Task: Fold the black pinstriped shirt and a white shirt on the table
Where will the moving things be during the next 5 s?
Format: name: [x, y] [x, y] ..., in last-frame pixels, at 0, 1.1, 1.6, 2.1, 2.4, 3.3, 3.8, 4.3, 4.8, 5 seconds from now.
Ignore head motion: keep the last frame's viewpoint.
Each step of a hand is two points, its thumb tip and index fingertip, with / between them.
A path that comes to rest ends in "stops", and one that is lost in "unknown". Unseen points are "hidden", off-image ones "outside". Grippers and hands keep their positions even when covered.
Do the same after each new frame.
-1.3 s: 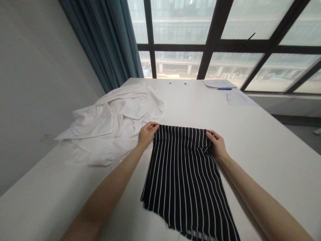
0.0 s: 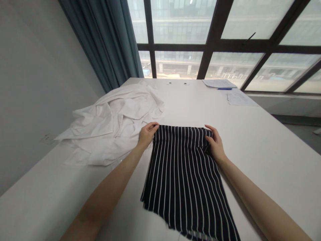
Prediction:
left hand: [159, 126]/[159, 125] [157, 126]/[159, 123] [161, 129]/[162, 123] [161, 129]/[164, 126] [160, 130]/[163, 124] [158, 129]/[162, 124] [161, 130]/[168, 126] [177, 143]/[178, 134] [177, 143]/[175, 131] [177, 143]/[175, 131]
right hand: [206, 137]/[205, 127] [205, 134]/[205, 128] [205, 134]/[206, 127] [204, 136]/[205, 125] [205, 135]/[202, 128] [200, 138]/[196, 129] [193, 143]/[189, 135] [193, 143]/[189, 134] [194, 142]/[190, 134] [195, 140]/[194, 133]

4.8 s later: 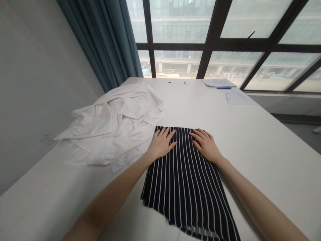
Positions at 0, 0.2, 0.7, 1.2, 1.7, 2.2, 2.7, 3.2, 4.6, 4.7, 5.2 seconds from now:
right hand: [193, 141]/[189, 133] [195, 139]/[193, 132] [199, 137]/[197, 129] [195, 141]/[188, 137] [195, 141]/[188, 136] [195, 141]/[188, 135] [195, 141]/[188, 135] [195, 141]/[188, 136] [194, 145]/[189, 138] [192, 152]/[187, 143] [191, 165]/[183, 155]

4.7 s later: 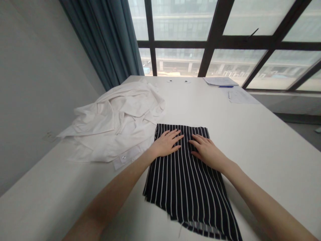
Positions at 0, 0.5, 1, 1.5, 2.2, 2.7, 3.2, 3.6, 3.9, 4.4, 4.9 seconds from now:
left hand: [181, 146]/[183, 136] [179, 142]/[181, 133] [161, 137]/[164, 130] [167, 183]/[175, 167] [160, 173]/[170, 165] [167, 197]/[179, 191] [164, 188]/[172, 187] [156, 164]/[154, 162] [155, 165]/[153, 167] [153, 162]/[152, 164] [170, 206]/[175, 195]
right hand: [193, 150]/[189, 141] [192, 163]/[184, 152] [180, 197]/[168, 183] [209, 173]/[201, 163] [217, 165]/[215, 152] [216, 179]/[209, 156] [218, 167]/[215, 166] [204, 189]/[196, 180] [203, 197]/[194, 179] [205, 190]/[195, 181] [204, 191]/[194, 180]

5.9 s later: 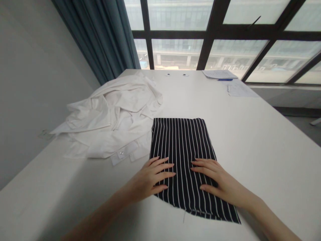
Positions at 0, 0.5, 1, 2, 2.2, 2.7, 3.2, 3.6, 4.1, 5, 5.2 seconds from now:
black pinstriped shirt: [184, 163] [196, 164] [205, 169] [260, 148] [267, 146] [276, 138] [280, 136] [299, 138] stops
left hand: [165, 185]/[175, 174] [164, 184]/[170, 161] [163, 173]/[169, 162] [160, 171]/[168, 162] [160, 171]/[168, 162] [160, 171]/[168, 162] [159, 170]/[168, 161] [159, 170]/[168, 161] [157, 160]/[164, 152] [112, 100]/[115, 98] [154, 109]/[157, 111]
right hand: [200, 187]/[191, 171] [217, 187]/[206, 167] [197, 155]/[193, 144] unknown

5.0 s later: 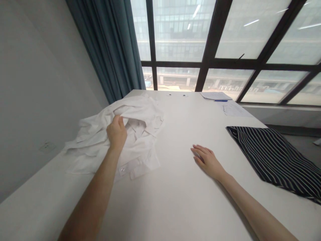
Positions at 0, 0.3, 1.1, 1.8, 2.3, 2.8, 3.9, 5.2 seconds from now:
white button-up shirt: [123, 134] [126, 135] [129, 134] [147, 134] [163, 149] [161, 149] [161, 150] [172, 163]
left hand: [122, 119]/[124, 117] [158, 128]/[160, 129] [129, 115]/[129, 119] [154, 123]/[154, 129] [177, 157]/[180, 153] [137, 153]/[138, 141] [145, 189]/[157, 189] [127, 138]/[132, 133]
right hand: [195, 157]/[191, 149] [196, 156]/[192, 147] [173, 145]/[173, 138] [217, 103]/[217, 103] [249, 118]/[247, 121] [241, 156]/[242, 152] [213, 173]/[208, 168] [230, 153]/[224, 151]

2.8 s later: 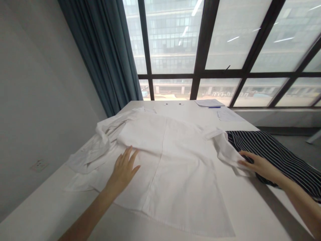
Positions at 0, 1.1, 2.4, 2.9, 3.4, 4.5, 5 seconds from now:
white button-up shirt: [161, 158] [162, 159] [173, 172] [173, 171] [173, 172] [171, 170] [170, 169]
left hand: [138, 164]/[138, 152] [148, 200]/[159, 200] [127, 150]/[132, 144] [172, 159]/[174, 152] [158, 160]/[159, 151] [174, 137]/[174, 132] [176, 140]/[176, 134]
right hand: [238, 160]/[239, 156] [214, 179]/[209, 174] [227, 157]/[222, 156] [184, 156]/[179, 150] [198, 151]/[197, 143] [192, 133]/[190, 130] [185, 125]/[185, 127]

